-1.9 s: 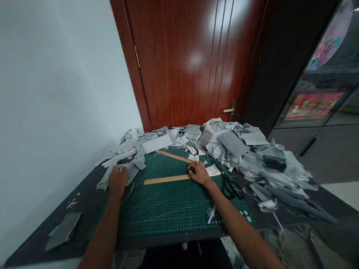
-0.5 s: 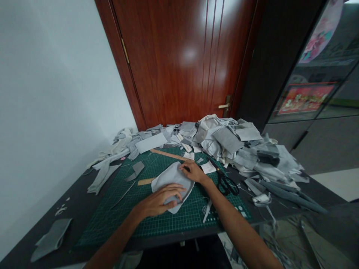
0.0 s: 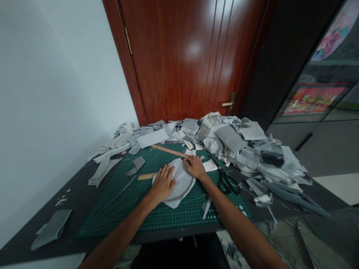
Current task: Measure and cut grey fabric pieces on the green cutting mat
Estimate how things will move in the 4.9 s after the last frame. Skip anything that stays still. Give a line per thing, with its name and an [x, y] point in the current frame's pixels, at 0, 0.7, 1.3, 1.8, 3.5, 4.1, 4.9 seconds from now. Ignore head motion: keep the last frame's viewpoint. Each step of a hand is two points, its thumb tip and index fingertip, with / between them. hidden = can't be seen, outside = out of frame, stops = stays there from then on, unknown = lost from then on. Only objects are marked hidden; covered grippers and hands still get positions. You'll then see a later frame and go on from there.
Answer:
light grey fabric piece: [176, 182] [168, 187] [166, 185] [166, 180] stops
wooden ruler: [148, 176] [144, 175] [174, 160] [167, 159] [167, 178] stops
pink tailor's chalk: [123, 153] [123, 153] [123, 153] [123, 153] hidden [170, 169] [179, 173]
left hand: [175, 180]/[175, 168] [167, 186]/[174, 173] [169, 197]/[186, 196] [158, 173]/[164, 171] unknown
right hand: [185, 162]/[183, 162] [184, 166]/[181, 165] [188, 162]/[186, 160] [183, 164]/[181, 161] [197, 155]/[194, 152] [173, 173]/[171, 172] [178, 173]/[180, 175]

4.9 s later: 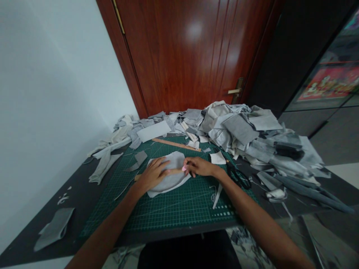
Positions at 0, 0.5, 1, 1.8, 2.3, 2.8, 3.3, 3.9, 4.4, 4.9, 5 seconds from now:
light grey fabric piece: [169, 175] [171, 169] [169, 169] [181, 163] stops
wooden ruler: [171, 172] [174, 164] [172, 166] [186, 160] stops
pink tailor's chalk: [185, 169] [188, 161] [185, 162] [183, 162] [178, 164] [177, 164] [179, 163] [181, 162] [183, 162] [187, 161] [188, 161]
left hand: [168, 170]/[171, 162] [171, 168]/[176, 160] [168, 170]/[171, 165] [181, 164]/[183, 161] [175, 165]/[178, 163] stops
right hand: [183, 168]/[185, 170] [189, 160]/[190, 162] [187, 160]/[188, 162] [185, 160]/[186, 160] [180, 163]/[181, 163] [178, 164]/[178, 164] [179, 163]/[177, 164] [180, 163]/[179, 163] [183, 162]/[182, 162] [186, 161]/[186, 161] [188, 161]/[187, 161]

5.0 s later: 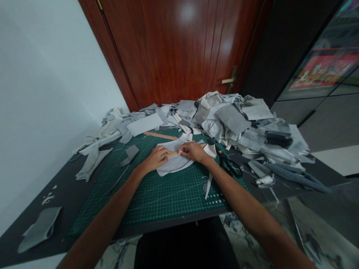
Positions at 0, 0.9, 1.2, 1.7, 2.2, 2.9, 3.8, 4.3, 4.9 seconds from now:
pink tailor's chalk: [180, 153] [189, 150] [192, 149] [195, 147] [192, 147] [174, 155] [180, 153] [189, 150] [194, 147]
right hand: [180, 154]/[180, 154] [189, 150]/[189, 150] [193, 149]/[192, 149] [197, 148]/[196, 148] [192, 148]/[191, 147] [175, 155]/[172, 155] [181, 154]/[179, 153] [190, 150]/[189, 151] [194, 147]/[193, 148]

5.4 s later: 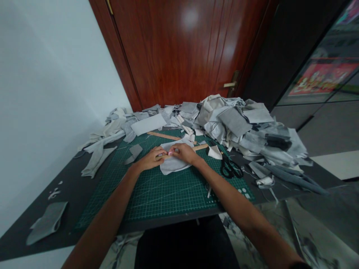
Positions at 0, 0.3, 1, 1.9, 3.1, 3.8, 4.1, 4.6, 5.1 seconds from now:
pink tailor's chalk: [170, 153] [165, 156] [165, 158] [185, 152] [160, 159] [172, 155] [180, 147] [179, 147] [169, 158]
left hand: [164, 159]/[169, 156] [164, 160]/[165, 159] [164, 160]/[165, 159] [164, 161]/[170, 155] [160, 162]/[162, 161] [158, 161]/[165, 157] stops
right hand: [170, 154]/[170, 154] [165, 157]/[163, 157] [165, 158]/[163, 158] [185, 152]/[184, 153] [160, 161]/[159, 161] [173, 156]/[171, 156] [180, 147]/[179, 148] [178, 147]/[178, 147] [170, 158]/[168, 158]

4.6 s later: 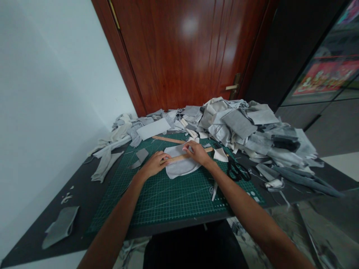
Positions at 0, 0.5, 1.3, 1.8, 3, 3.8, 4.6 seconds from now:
light grey fabric piece: [182, 160] [182, 160] [182, 160] [182, 160] [177, 156] [176, 157] [172, 157]
wooden ruler: [184, 156] [185, 156] [185, 156] [185, 155] [176, 150] [168, 153] [168, 153]
pink tailor's chalk: [185, 149] [175, 161] [183, 157] [200, 151] hidden [203, 167] [203, 167]
large black scissors: [233, 164] [233, 164] [233, 164] [233, 164] [233, 164] [231, 162] [243, 162]
left hand: [169, 162]/[171, 159] [171, 163]/[173, 159] [170, 162]/[173, 159] [170, 162]/[173, 159] [164, 156]/[167, 152] [166, 158]/[167, 151] [180, 170]/[187, 170]
right hand: [183, 150]/[183, 150] [175, 161]/[174, 161] [183, 157]/[182, 157] [202, 151]/[201, 151] [199, 149]/[196, 147] [227, 157]/[226, 158] [241, 165]/[244, 166]

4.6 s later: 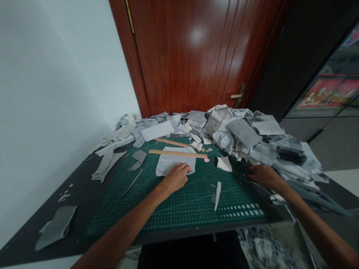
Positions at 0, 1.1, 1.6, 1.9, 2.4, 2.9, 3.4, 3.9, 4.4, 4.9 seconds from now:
large black scissors: [248, 171] [219, 184] [215, 182] [212, 180] stops
left hand: [183, 176]/[190, 175] [186, 178]/[184, 178] stops
right hand: [245, 174]/[249, 176] [227, 186]/[232, 196] [221, 182]/[226, 193] [217, 183]/[223, 190] [217, 183]/[222, 190] [217, 185]/[221, 191] [217, 184]/[221, 191] [217, 186]/[221, 190] [218, 187]/[221, 190] [217, 188]/[225, 189]

